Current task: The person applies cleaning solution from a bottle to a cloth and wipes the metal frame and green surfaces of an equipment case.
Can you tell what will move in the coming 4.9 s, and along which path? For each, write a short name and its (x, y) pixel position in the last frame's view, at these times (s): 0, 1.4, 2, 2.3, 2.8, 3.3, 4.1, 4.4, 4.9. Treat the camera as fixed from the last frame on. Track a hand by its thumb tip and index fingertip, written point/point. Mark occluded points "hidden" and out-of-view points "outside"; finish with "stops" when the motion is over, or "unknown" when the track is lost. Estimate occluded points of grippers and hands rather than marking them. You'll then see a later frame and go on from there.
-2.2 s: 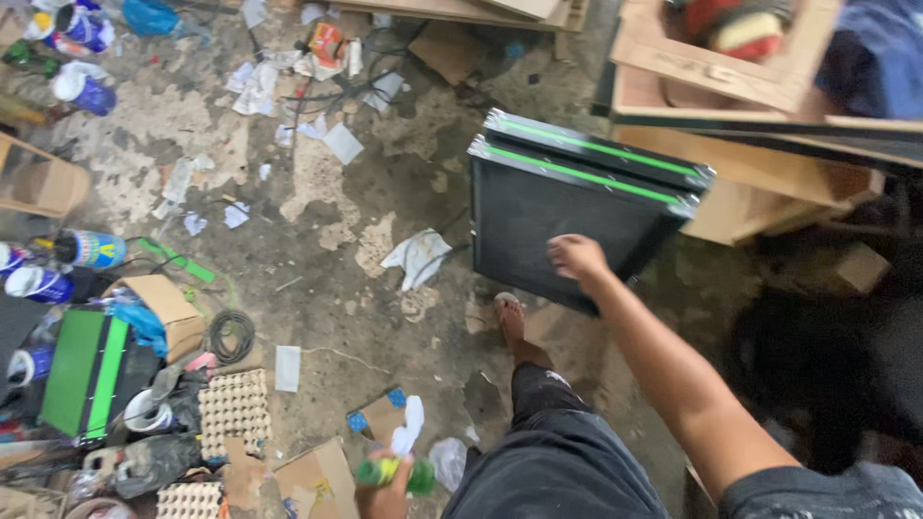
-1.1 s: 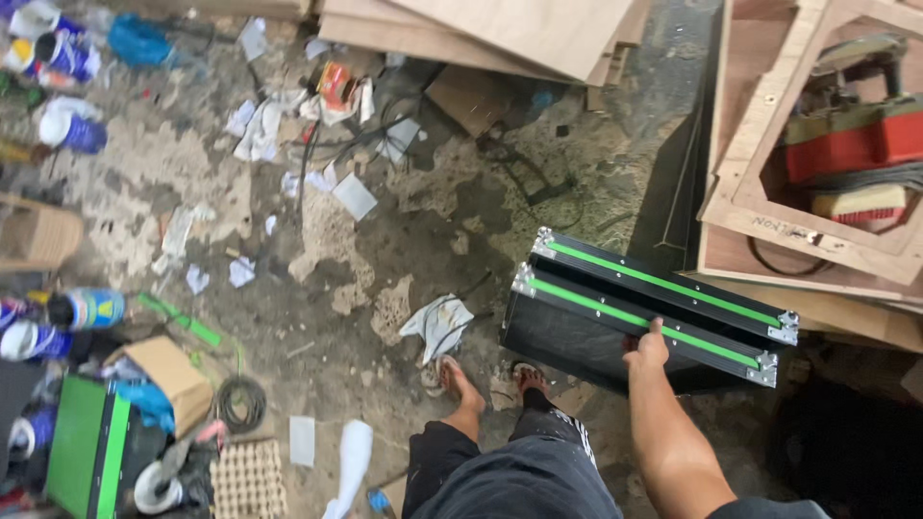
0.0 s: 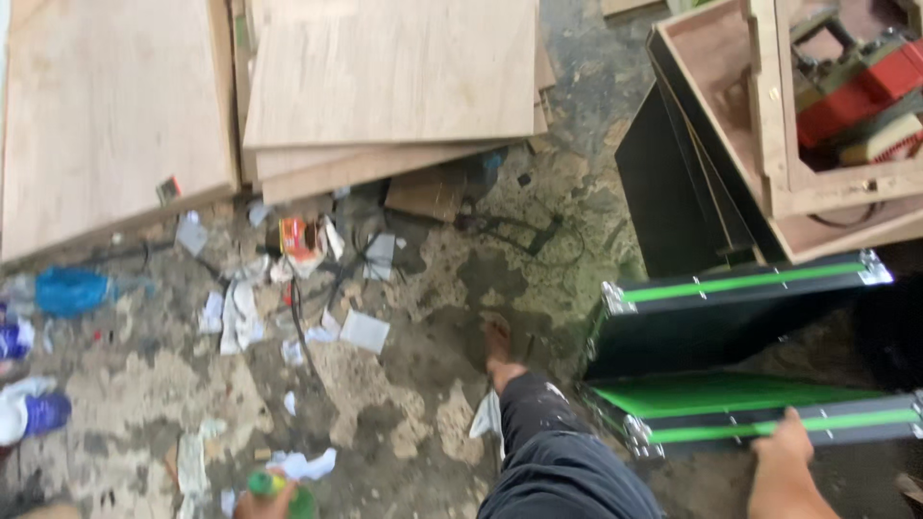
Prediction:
green and black case lid: (750, 415) (457, 356) (408, 315) (400, 292) (394, 283) (407, 275) (381, 205) (383, 203) (381, 181)
green bottle with yellow label: (281, 496) (495, 44) (480, 70) (509, 102) (489, 166) (448, 213) (421, 91) (414, 100) (387, 116)
white cleaning cloth: (303, 464) (525, 74) (468, 115) (509, 146) (478, 203) (431, 235) (398, 109) (395, 111) (374, 121)
left hand: (287, 458)/(278, 451) (489, 54)/(497, 54) (470, 84)/(480, 83) (496, 107)/(506, 116) (478, 175)/(482, 178) (439, 216)/(440, 215) (410, 102)/(414, 97) (399, 110)/(404, 104) (374, 119)/(378, 117)
right hand: (792, 403)/(793, 432) (467, 390)/(440, 390) (415, 330)/(411, 335) (398, 306)/(398, 310) (382, 281)/(379, 277) (385, 279)/(402, 280) (375, 207)/(381, 213) (378, 202)/(384, 209) (375, 180)/(376, 175)

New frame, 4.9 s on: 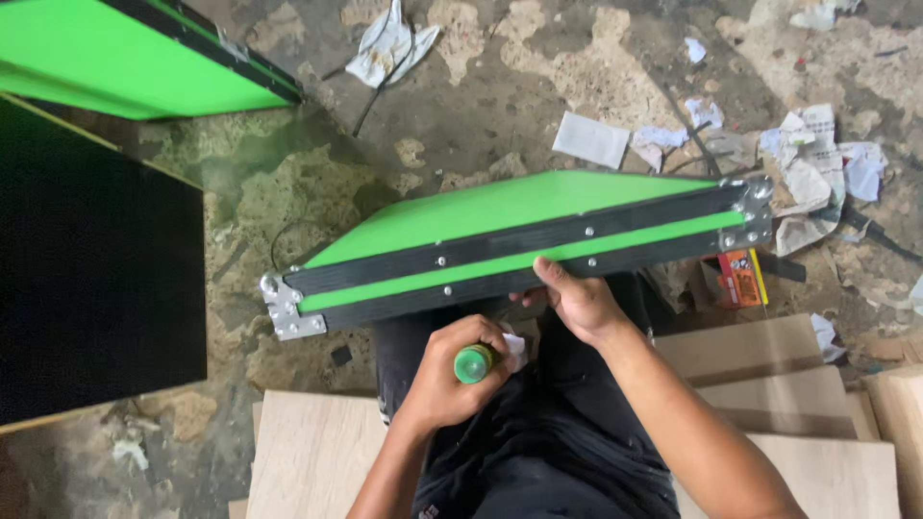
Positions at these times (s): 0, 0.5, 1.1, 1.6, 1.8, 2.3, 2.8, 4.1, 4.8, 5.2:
green bottle with yellow label: (477, 360) (458, 378) (491, 369) (498, 360) (477, 351) (566, 357) (584, 329) (610, 302) (642, 302) (678, 319)
white cleaning cloth: (512, 349) (513, 370) (563, 325) (497, 323) (478, 309) (470, 292) (489, 308) (524, 307) (534, 307) (572, 310)
left hand: (514, 358)/(500, 358) (502, 380)/(488, 375) (522, 396)/(534, 378) (532, 384)/(525, 363) (502, 375)/(500, 322) (496, 320)/(469, 286) (462, 316)/(474, 276) (497, 304)/(504, 266) (508, 300)/(517, 265) (545, 301)/(557, 270)
right hand: (537, 261)/(536, 279) (519, 414)/(498, 355) (595, 326)/(576, 317) (545, 365)/(486, 319) (533, 398)/(538, 336) (538, 394)/(553, 329) (584, 386)/(586, 310) (741, 345)/(671, 265) (774, 338)/(697, 264) (756, 373)/(716, 298)

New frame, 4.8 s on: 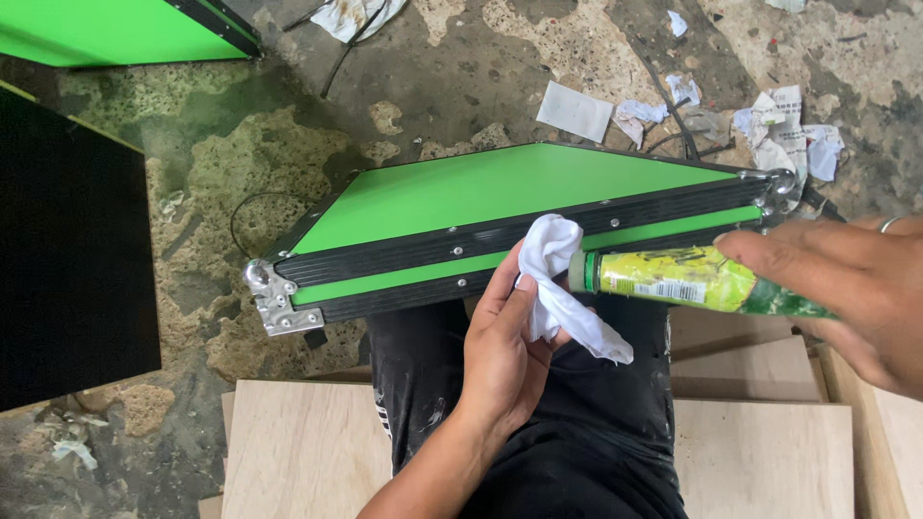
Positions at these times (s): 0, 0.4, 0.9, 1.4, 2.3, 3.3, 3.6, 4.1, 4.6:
green and black case lid: (522, 235) (522, 235) (522, 235) (522, 235) (522, 235) (494, 124) (485, 101) (479, 63) (477, 58)
green bottle with yellow label: (699, 280) (749, 298) (887, 442) (802, 498) (806, 384) stops
white cleaning cloth: (558, 285) (598, 288) (679, 301) (688, 327) (592, 224) (564, 108) (546, 70) (593, 49) (679, 7)
left hand: (533, 279)/(536, 240) (572, 279)/(579, 246) (663, 290)/(676, 274) (666, 307)/(677, 283) (248, 253)/(219, 221) (132, 129)/(209, 119) (130, 93)/(199, 88) (114, 50)/(187, 48) (123, 10)/(190, 12)
right hand: (801, 314)/(732, 240) (782, 349)/(751, 275) (789, 427)/(828, 420) (721, 462)/(759, 501) (581, 256)/(590, 248) (595, 108)/(572, 106) (579, 79)/(557, 86) (627, 33)/(606, 55) outside

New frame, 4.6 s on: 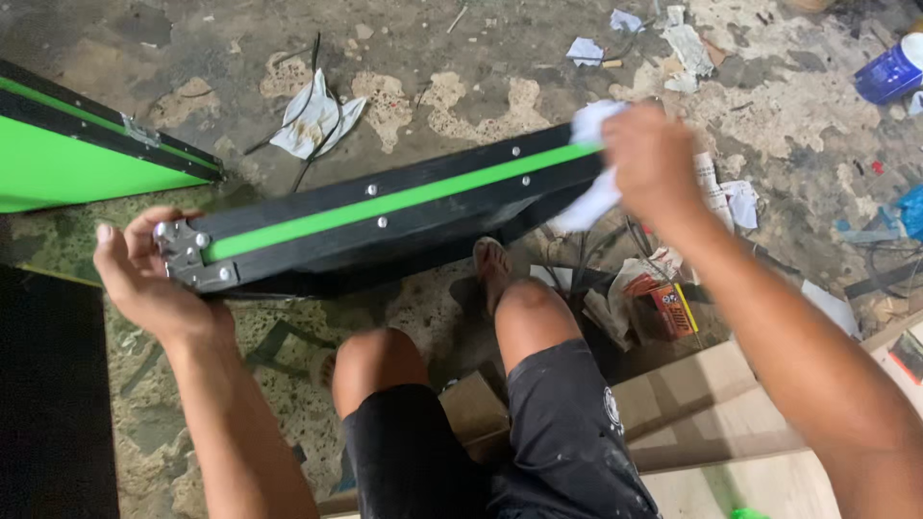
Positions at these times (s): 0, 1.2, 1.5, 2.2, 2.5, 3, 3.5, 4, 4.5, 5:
green and black case lid: (433, 209) (427, 193) (427, 185) (421, 186) (428, 186) (424, 181) (427, 185) (418, 185) stops
white cleaning cloth: (594, 151) (486, 114) (271, 175) (422, 123) (364, 171) (179, 194) (445, 133) (489, 106) (503, 126) (555, 107)
left hand: (106, 229)/(167, 213) (129, 183)/(171, 164) (133, 177)/(177, 161) (128, 165)/(175, 144) (128, 163)/(181, 146) (119, 164)/(176, 144) (113, 159)/(173, 141) (124, 169)/(167, 154) (132, 174)/(159, 164) (137, 175)/(168, 150)
right hand: (597, 140)/(586, 141) (469, 135)/(464, 135) (308, 172)/(302, 181) (425, 144)/(425, 153) (387, 175)/(387, 181) (209, 210)/(212, 215) (458, 148)/(452, 144) (515, 108)/(499, 121) (531, 112)/(517, 126) (560, 99)/(548, 109)

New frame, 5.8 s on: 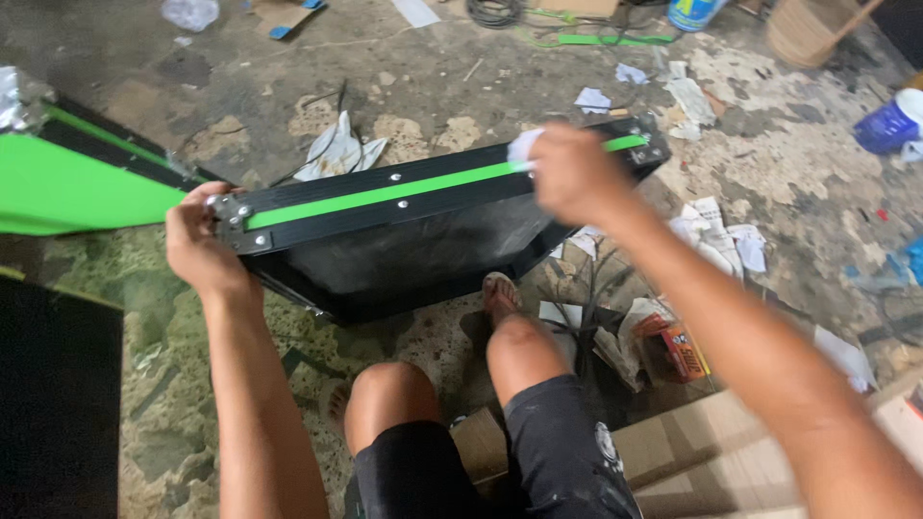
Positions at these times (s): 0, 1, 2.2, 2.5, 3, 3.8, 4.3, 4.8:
green and black case lid: (440, 219) (430, 222) (443, 215) (443, 215) (459, 222) (439, 209) (296, 270) (252, 354)
white cleaning cloth: (525, 150) (587, 156) (314, 173) (418, 181) (650, 206) (587, 242) (453, 200) (263, 298)
left hand: (198, 207)/(222, 190) (197, 211)/(225, 191) (193, 213)/(221, 189) (184, 205)/(218, 184) (360, 200)/(335, 179) (581, 184)/(569, 125) (132, 283)/(33, 202) outside
right hand: (545, 166)/(534, 175) (626, 149)/(609, 148) (312, 211)/(309, 210) (430, 181)/(432, 176) (665, 157)/(652, 163) (600, 217)/(593, 211) (458, 189)/(460, 170) (285, 324)/(292, 339)

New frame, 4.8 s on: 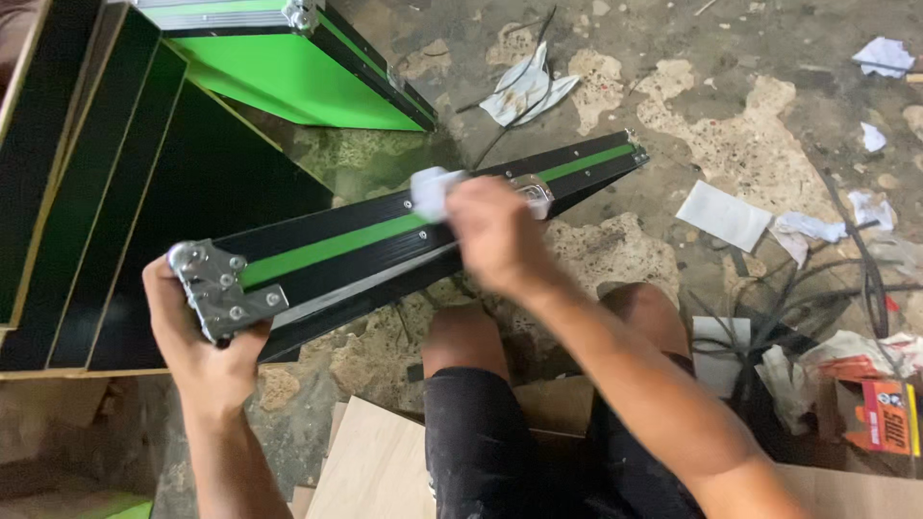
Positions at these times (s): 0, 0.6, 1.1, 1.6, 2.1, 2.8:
green and black case lid: (418, 238) (423, 247) (425, 252) (413, 255) (407, 251) (388, 220)
white cleaning cloth: (436, 193) (428, 209) (501, 186) (486, 193) (404, 219) (390, 233)
left hand: (251, 326)/(198, 267) (262, 345)/(211, 284) (233, 369)/(179, 312) (234, 352)/(180, 300) (217, 358)/(149, 310) (235, 296)/(181, 249)
right hand: (448, 220)/(450, 234) (443, 219)/(433, 205) (517, 184)/(510, 191) (496, 196)/(497, 200) (427, 220)/(425, 223) (414, 243)/(403, 244)

